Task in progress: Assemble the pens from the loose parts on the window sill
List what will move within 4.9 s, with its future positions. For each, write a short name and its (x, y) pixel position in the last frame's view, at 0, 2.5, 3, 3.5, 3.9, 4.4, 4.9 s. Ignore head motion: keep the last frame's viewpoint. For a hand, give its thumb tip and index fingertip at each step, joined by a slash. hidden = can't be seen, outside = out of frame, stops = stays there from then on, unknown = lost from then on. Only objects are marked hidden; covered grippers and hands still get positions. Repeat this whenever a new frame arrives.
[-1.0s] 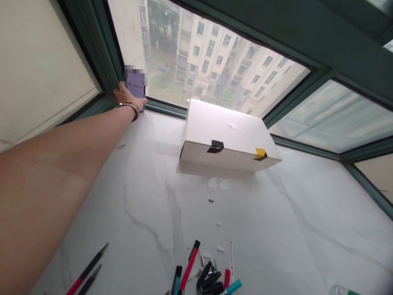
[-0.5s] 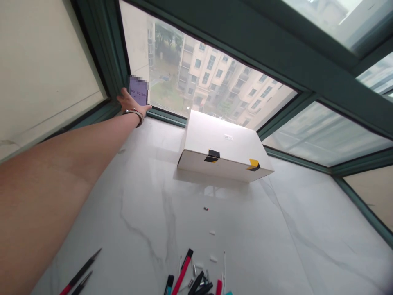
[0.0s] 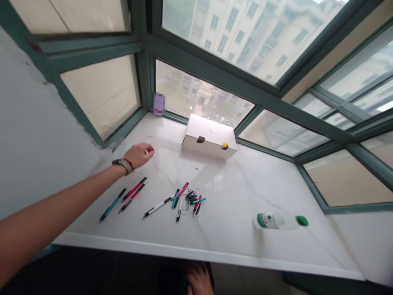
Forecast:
white pen with black grip: (158, 206) (171, 230) (170, 227) (172, 226) (172, 227) (169, 227) (171, 225)

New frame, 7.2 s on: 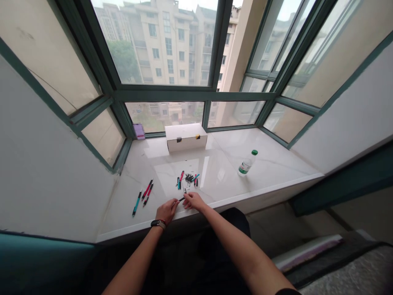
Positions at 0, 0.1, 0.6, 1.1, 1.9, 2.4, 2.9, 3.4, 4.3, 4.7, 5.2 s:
right hand: (184, 195)/(185, 198) (184, 195)/(185, 198) (187, 191)/(187, 188) (185, 191)/(185, 197) (181, 196)/(185, 202) (181, 195)/(184, 202) (182, 196)/(184, 202) (182, 199)/(181, 198) (181, 200)/(184, 201) stops

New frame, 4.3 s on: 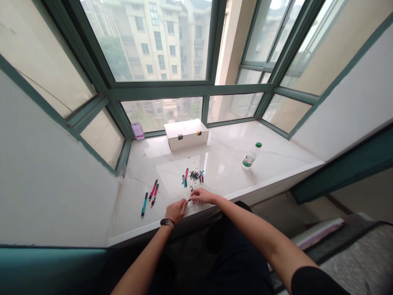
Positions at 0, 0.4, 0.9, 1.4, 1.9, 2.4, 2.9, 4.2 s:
white pen with black grip: (187, 202) (187, 202) (187, 201) (188, 199) (188, 199) (187, 198) (187, 198) (183, 194)
right hand: (189, 197)/(191, 198) (189, 196)/(192, 198) (190, 196)/(192, 198) (193, 193)/(194, 194) (192, 193)/(193, 193) (194, 193)/(195, 191) (192, 192)/(191, 189) (193, 184)/(191, 189)

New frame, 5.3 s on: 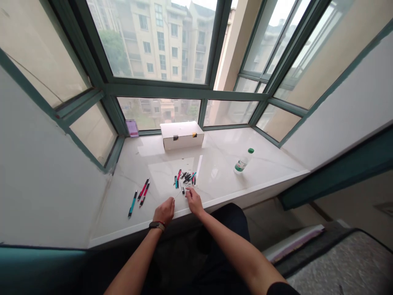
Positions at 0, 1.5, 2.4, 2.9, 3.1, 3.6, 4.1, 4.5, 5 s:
white pen with black grip: (174, 199) (158, 201) (163, 195) (161, 200) (161, 200) (161, 203) stops
left hand: (174, 202)/(174, 205) (150, 193)/(152, 193) (157, 187)/(160, 190) (152, 192)/(153, 199) (152, 195)/(152, 200) (154, 198)/(153, 203) (154, 201)/(152, 204) stops
right hand: (187, 193)/(185, 190) (164, 201)/(164, 199) (175, 193)/(167, 204) (169, 198)/(168, 206) (168, 201)/(169, 202) (168, 202)/(169, 206) (168, 203)/(168, 208) (170, 205)/(172, 206) (183, 182)/(182, 184)

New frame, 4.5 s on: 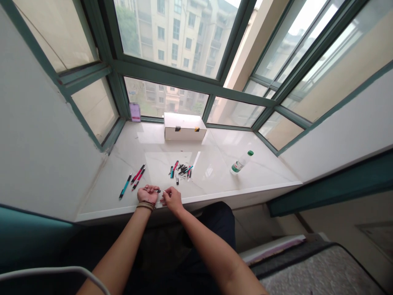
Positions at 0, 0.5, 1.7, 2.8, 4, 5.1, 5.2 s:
white pen with black grip: (154, 191) (153, 192) hidden hidden (168, 173) stops
red pen with black grip: (138, 179) (138, 179) (138, 179) (138, 179) (138, 179) (143, 175) (156, 178)
right hand: (163, 193)/(165, 194) (179, 173)/(178, 175) (194, 183)/(195, 183) (195, 183)/(195, 182) (195, 183)/(195, 182) (193, 184)/(191, 185) (179, 185)/(177, 187)

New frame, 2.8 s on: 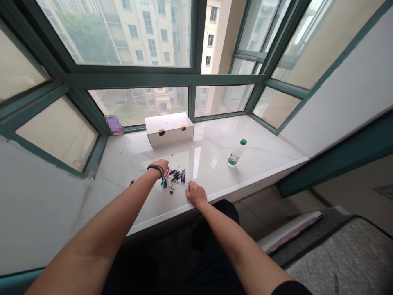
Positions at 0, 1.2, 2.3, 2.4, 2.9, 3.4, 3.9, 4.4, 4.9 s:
red pen with black grip: (129, 198) (129, 198) (132, 193) (146, 192) (152, 198) stops
right hand: (189, 188)/(189, 187) (189, 188)/(189, 187) (186, 190)/(185, 191) (171, 195)/(170, 198) (168, 193)/(164, 198) (165, 195)/(165, 203) (167, 194)/(168, 202) (167, 194)/(167, 202) (165, 194)/(165, 200)

